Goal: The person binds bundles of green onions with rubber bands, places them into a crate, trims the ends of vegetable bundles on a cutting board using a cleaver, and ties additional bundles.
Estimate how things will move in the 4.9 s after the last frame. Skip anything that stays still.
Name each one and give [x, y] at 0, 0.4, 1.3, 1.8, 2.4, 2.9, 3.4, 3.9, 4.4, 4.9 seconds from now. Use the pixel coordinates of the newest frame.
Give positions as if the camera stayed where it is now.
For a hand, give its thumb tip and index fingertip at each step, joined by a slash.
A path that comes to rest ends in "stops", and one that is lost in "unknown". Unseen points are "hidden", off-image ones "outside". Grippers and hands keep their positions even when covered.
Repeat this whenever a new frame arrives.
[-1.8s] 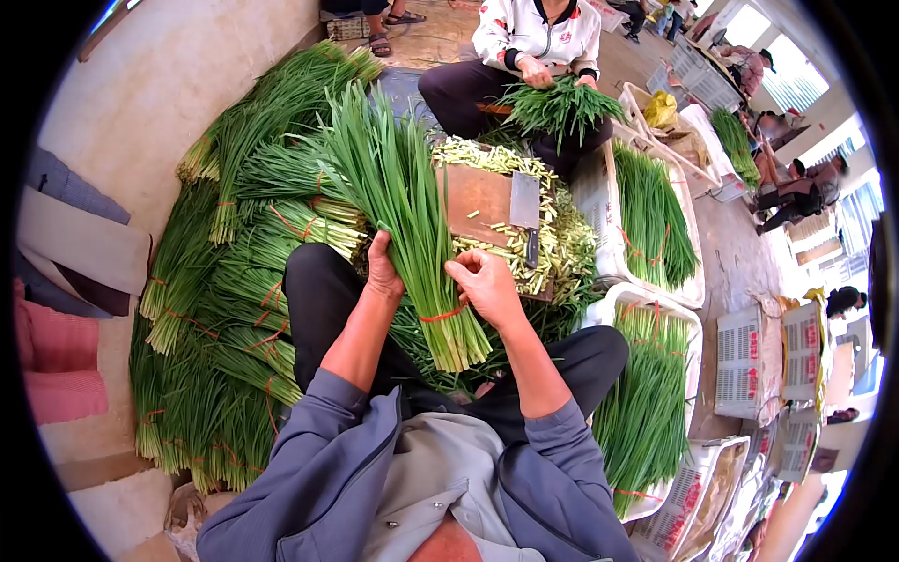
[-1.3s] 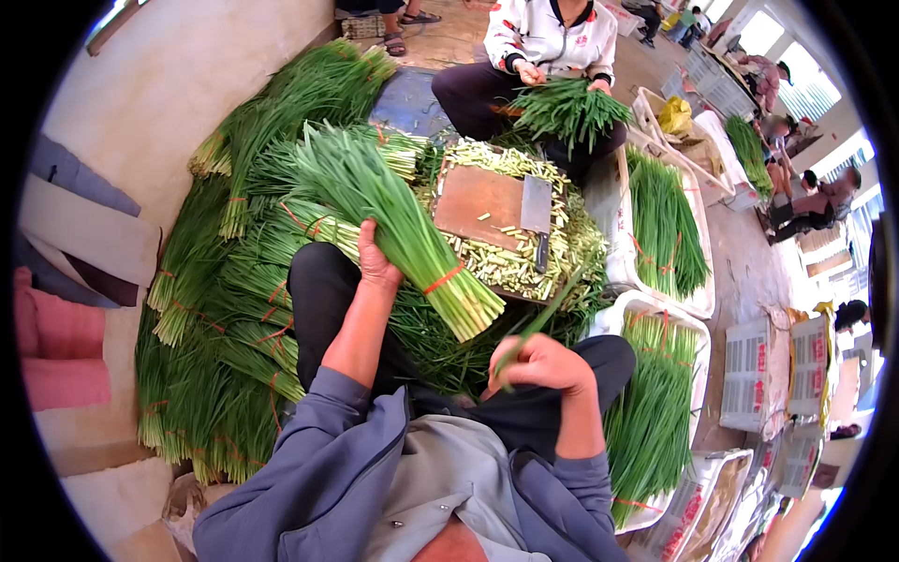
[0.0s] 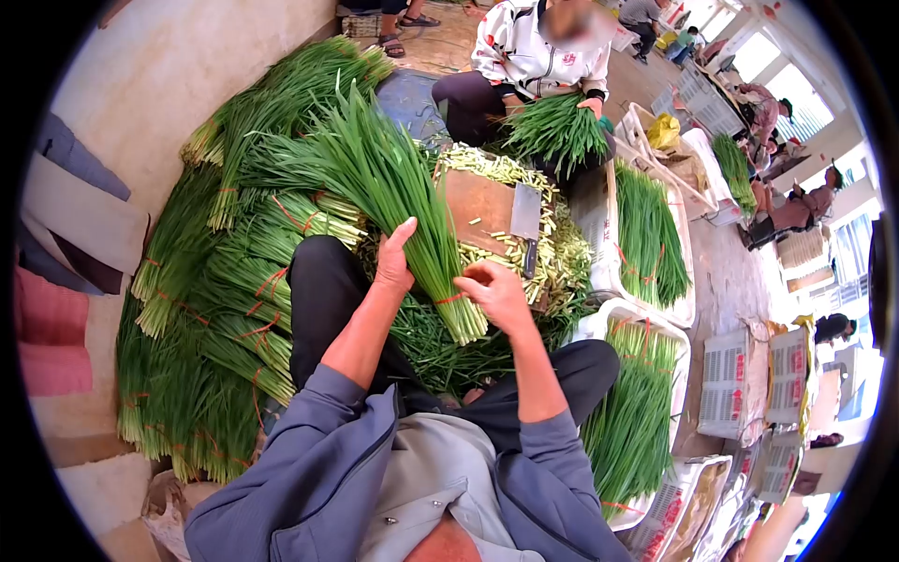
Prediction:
bundle of green onions with red tie: [407, 218] [410, 225] [431, 239] [446, 242] [458, 248] [450, 242] [447, 233] [434, 246] [414, 226] [436, 241]
left hand: [414, 221]/[424, 211] [415, 225]/[425, 217] [417, 230]/[440, 227] [447, 252]/[448, 240] [449, 249]/[446, 238] [442, 254]/[440, 245] [448, 260]/[444, 246] [432, 251]/[430, 243] [414, 236]/[410, 227] [416, 238]/[435, 234]
right hand: [458, 283]/[466, 275] [463, 286]/[464, 286] [469, 296]/[490, 270] [447, 298]/[472, 265] [457, 294]/[479, 269] [459, 289]/[494, 260] [469, 217]/[475, 214] [473, 270]/[473, 268] [537, 323]/[545, 318] [485, 252]/[483, 258]

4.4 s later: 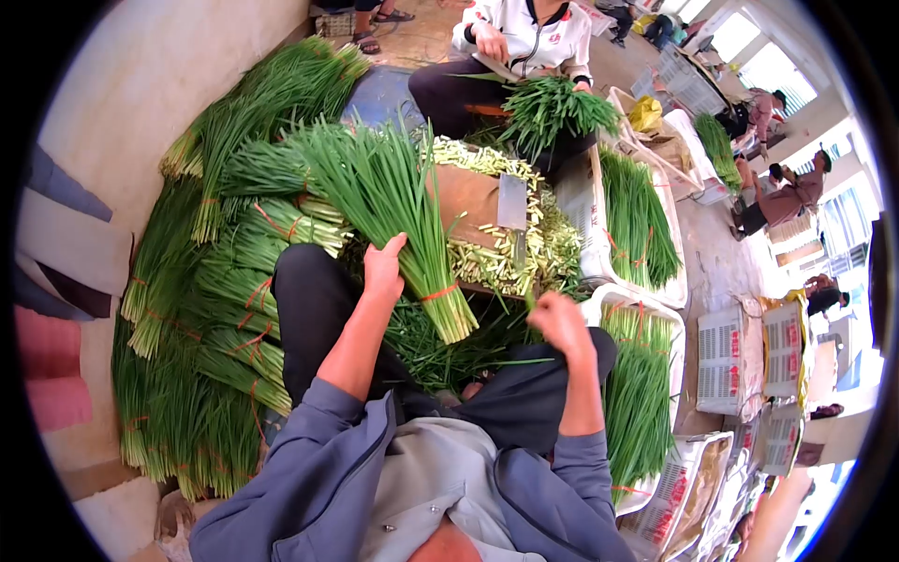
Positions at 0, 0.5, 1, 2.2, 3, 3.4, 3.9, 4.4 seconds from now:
bundle of green onions with red tie: [400, 225] [423, 239] [396, 235] [428, 231] [423, 235] [419, 233] stops
left hand: [401, 235]/[396, 226] [403, 238]/[422, 231] [368, 226]/[391, 216] [420, 242]/[423, 237] [412, 237]/[428, 232] [408, 236]/[424, 229] [399, 235]/[414, 225] [399, 241]/[418, 231]
right hand: [531, 315]/[539, 309] [474, 247]/[473, 253] [544, 287]/[544, 287] [481, 264]/[489, 265] [475, 243]/[471, 255] [495, 250]/[490, 255] [488, 289]/[485, 283] [484, 274]/[479, 271]

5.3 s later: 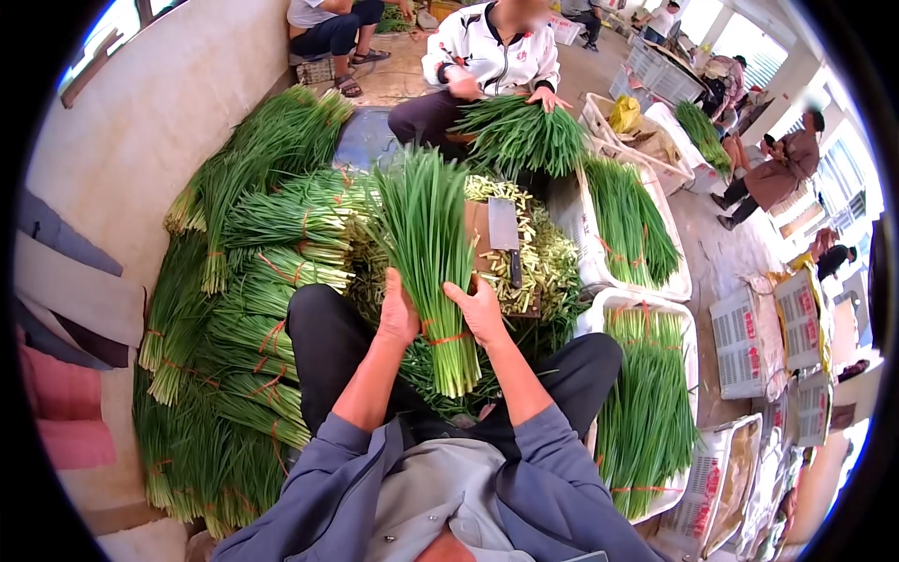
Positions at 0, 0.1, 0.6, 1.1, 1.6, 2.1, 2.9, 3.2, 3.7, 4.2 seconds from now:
bundle of green onions with red tie: [435, 270] [438, 275] [430, 268] [432, 271] [424, 276] [436, 277] [410, 273] [437, 266] [446, 269] [462, 292]
left hand: [392, 266]/[426, 258] [429, 278]/[430, 270] [417, 280]/[421, 273] [421, 282]/[424, 276] [406, 276]/[421, 270] [415, 282]/[429, 280] [391, 267]/[412, 258] [414, 267]/[426, 258] [429, 280]/[429, 271] [427, 266]/[442, 271]
right hand: [446, 285]/[450, 272] [445, 294]/[454, 277] [469, 285]/[481, 271] [459, 273]/[463, 265] [513, 270]/[512, 269] [506, 241]/[506, 248] [476, 305]/[477, 299] [448, 285]/[456, 267] [469, 288]/[474, 275] [459, 334]/[468, 315]

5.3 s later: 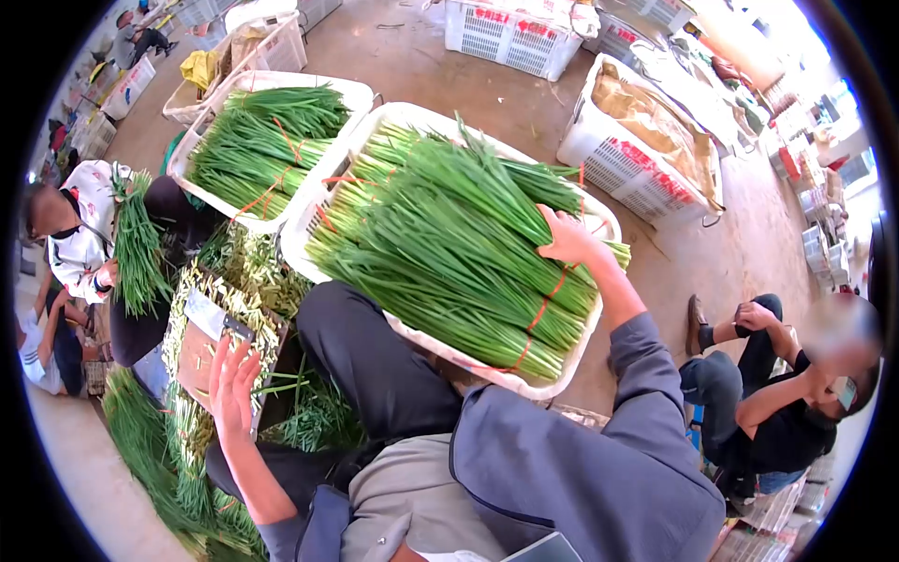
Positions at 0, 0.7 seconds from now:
bundle of green onions with red tie: [506, 201] [523, 188]
left hand: [227, 364]/[228, 339] [265, 299]/[256, 276]
right hand: [539, 252]/[541, 205] [524, 224]/[543, 189]

